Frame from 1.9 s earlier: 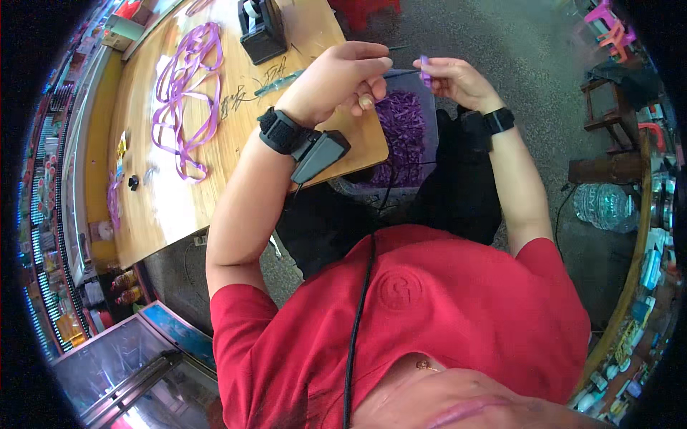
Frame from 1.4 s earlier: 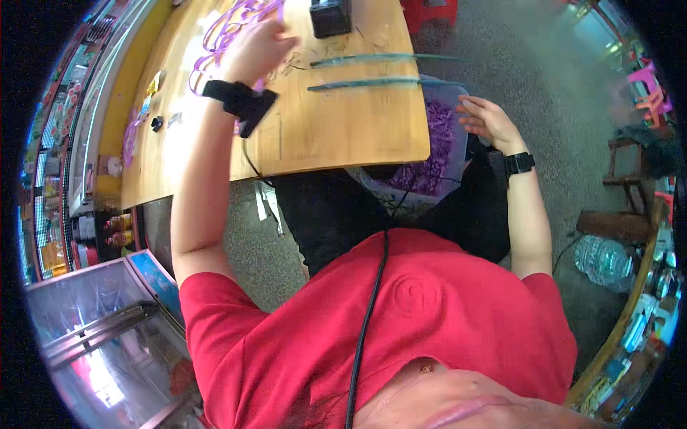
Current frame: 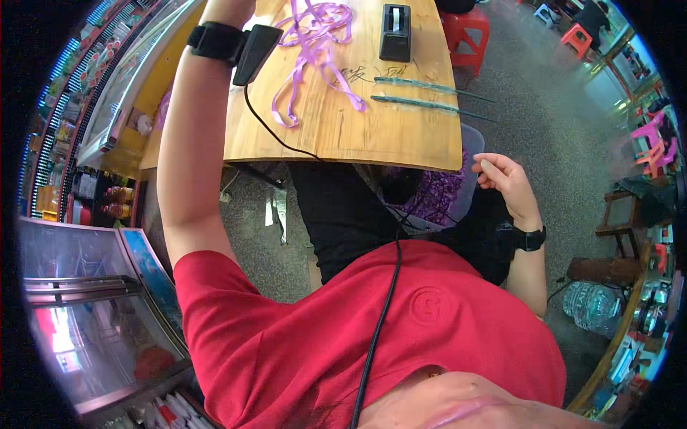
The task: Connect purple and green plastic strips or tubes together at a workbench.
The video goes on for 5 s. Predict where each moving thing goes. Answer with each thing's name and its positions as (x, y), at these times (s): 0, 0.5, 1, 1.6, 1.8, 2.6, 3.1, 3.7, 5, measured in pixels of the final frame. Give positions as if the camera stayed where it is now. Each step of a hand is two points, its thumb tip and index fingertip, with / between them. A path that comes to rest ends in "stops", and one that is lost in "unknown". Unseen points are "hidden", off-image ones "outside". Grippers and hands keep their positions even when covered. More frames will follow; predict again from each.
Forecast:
purple ribbon: (331, 71) (377, 77) (412, 138) (417, 139) (427, 141) (492, 139) (495, 167) (513, 143) (511, 149)
purple ribbon: hidden hidden (343, 90) (295, 46) (307, 76) stops
left hand: outside (455, 8)/(457, 19) (341, 96)/(358, 82) (223, 7)/(239, 1) (286, 53)/(280, 26) (474, 157)/(473, 154) (509, 154)/(505, 150) (503, 148)/(504, 147) (500, 154)/(503, 155)
right hand: (487, 164)/(478, 160) (484, 136)/(480, 115) (449, 130)/(439, 120) (496, 144)/(479, 140) (496, 147)/(481, 142) (524, 155)/(533, 128) (512, 148)/(508, 136) (529, 140)/(525, 132) (526, 144)/(522, 133)

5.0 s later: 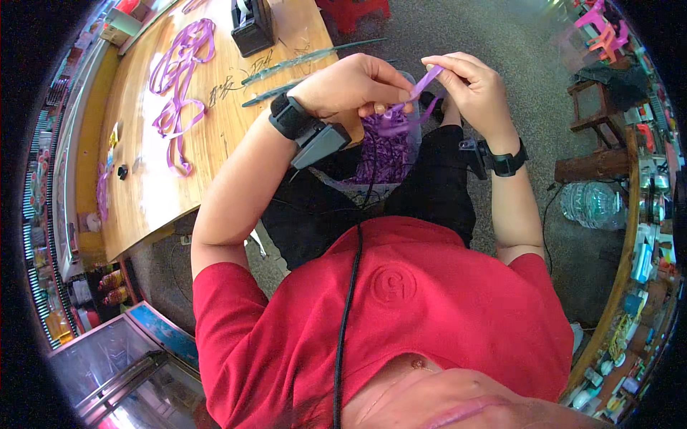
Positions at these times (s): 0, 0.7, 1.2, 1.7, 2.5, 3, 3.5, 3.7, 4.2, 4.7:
purple ribbon: (421, 86) (384, 45) (366, 56) (362, 65) (370, 107) (379, 120) (375, 121) (376, 122) (383, 124) (388, 129)
left hand: (407, 98)/(415, 96) (360, 33)/(365, 34) (349, 41)/(354, 34) (343, 51)/(356, 40) (345, 58)/(354, 43) (381, 171)/(385, 159) (390, 177)/(384, 181) (392, 188)/(386, 189) (406, 189)/(404, 197) (406, 218)/(398, 215)
right hand: (438, 71)/(429, 61) (392, 39)/(378, 32) (364, 50)/(355, 46) (368, 83)/(361, 84) (382, 167)/(380, 173) (393, 198)/(386, 202) (397, 172)/(391, 176) (388, 136)/(381, 141) (370, 80)/(360, 87) (370, 88)/(365, 94)

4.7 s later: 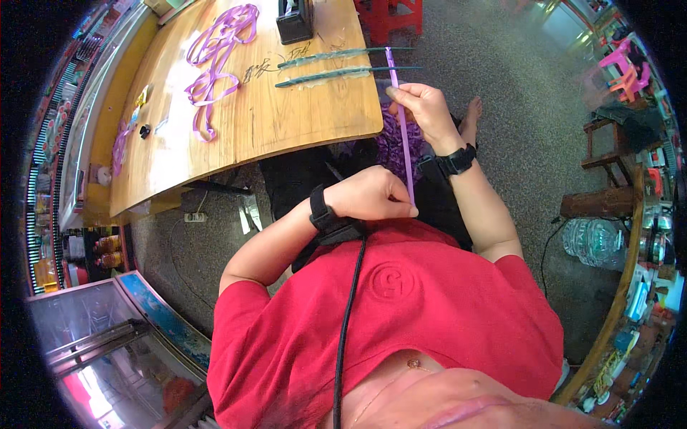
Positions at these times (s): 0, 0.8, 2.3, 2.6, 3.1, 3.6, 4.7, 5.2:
purple ribbon: (404, 129) (394, 33) (388, 66) (393, 64) (396, 94) (402, 82) (394, 58) (392, 62)
left hand: (410, 214)/(402, 211) outside (385, 46)/(384, 45) (389, 45)/(387, 46) (386, 47)/(384, 46) (385, 45)/(382, 44) (391, 41)/(386, 37) (388, 47)/(383, 46)
right hand: (393, 90)/(387, 95) (402, 12)/outside (388, 88)/(388, 83) (383, 91)/(385, 88) (399, 146)/(399, 151) (415, 122)/(404, 107) (386, 36)/(381, 37) (392, 71)/(381, 61)

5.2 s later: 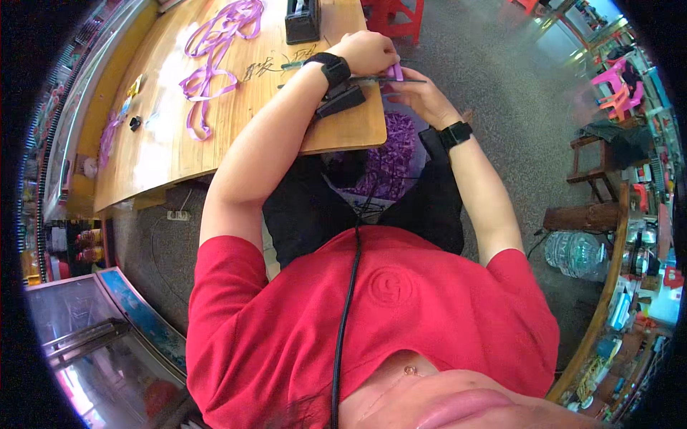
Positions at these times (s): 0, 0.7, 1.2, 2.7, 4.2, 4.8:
piece of clear tape: hidden hidden hidden (302, 16) (399, 68) hidden
left hand: (396, 58)/(390, 56) (398, 50)/(390, 47) (403, 77)/(398, 93) (412, 87)/(411, 106) (407, 89)/(398, 101) (403, 88)/(396, 101)
right hand: (397, 82)/(386, 71) (401, 87)/(393, 91) (415, 78)/(408, 84) (304, 17)/(310, 24) (402, 68)/(412, 64) (399, 71)/(399, 67)

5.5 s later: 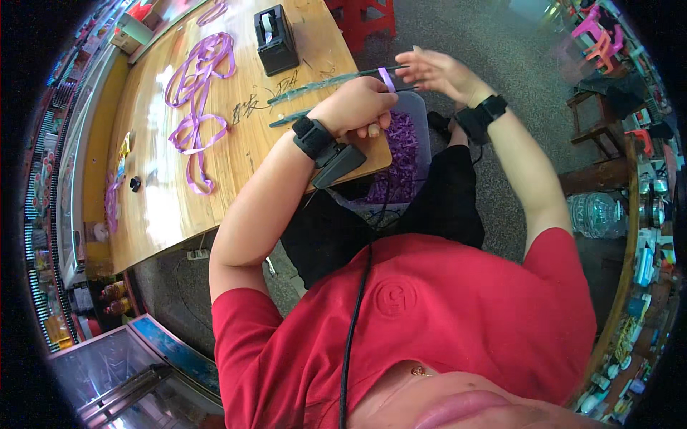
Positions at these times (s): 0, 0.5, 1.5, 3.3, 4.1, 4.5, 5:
purple ribbon: (198, 133) (198, 133) (198, 133) (202, 128) (416, 106) (432, 107) (448, 86)
left hand: (397, 98)/(393, 111) (394, 98)/(394, 109) (395, 95)/(391, 109) (184, 120)/(181, 123) (434, 72)/(438, 56) (410, 79)/(414, 76) (434, 105)/(437, 103)
right hand: (416, 51)/(398, 63) (395, 75)/(376, 82) (391, 55)/(370, 79) (404, 138)/(399, 132) (434, 59)/(423, 44) (468, 54)/(449, 49) (442, 59)/(435, 48)

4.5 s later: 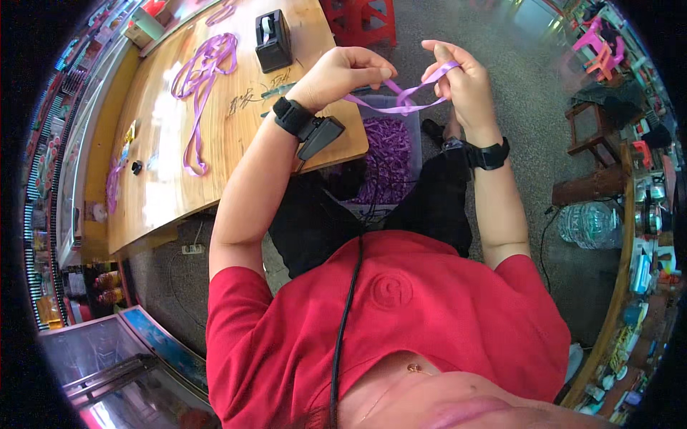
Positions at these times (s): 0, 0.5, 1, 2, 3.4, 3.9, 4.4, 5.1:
purple ribbon: (405, 99) (422, 80) (409, 77) (434, 88) (410, 107) (387, 71) (368, 94) (378, 123)
left hand: (386, 75)/(392, 73) (406, 96)/(411, 96) (350, 32)/(381, 30) (382, 76)/(383, 90) (375, 71)/(387, 70) (355, 56)/(366, 56) (355, 73)/(370, 64) (355, 72)/(365, 62)
right hand: (440, 49)/(424, 47) (418, 56)/(412, 48) (430, 119)/(429, 123) (492, 81)/(486, 69) (411, 79)/(405, 73) (388, 61)/(381, 57) (371, 101)/(364, 98) (387, 176)/(391, 182)

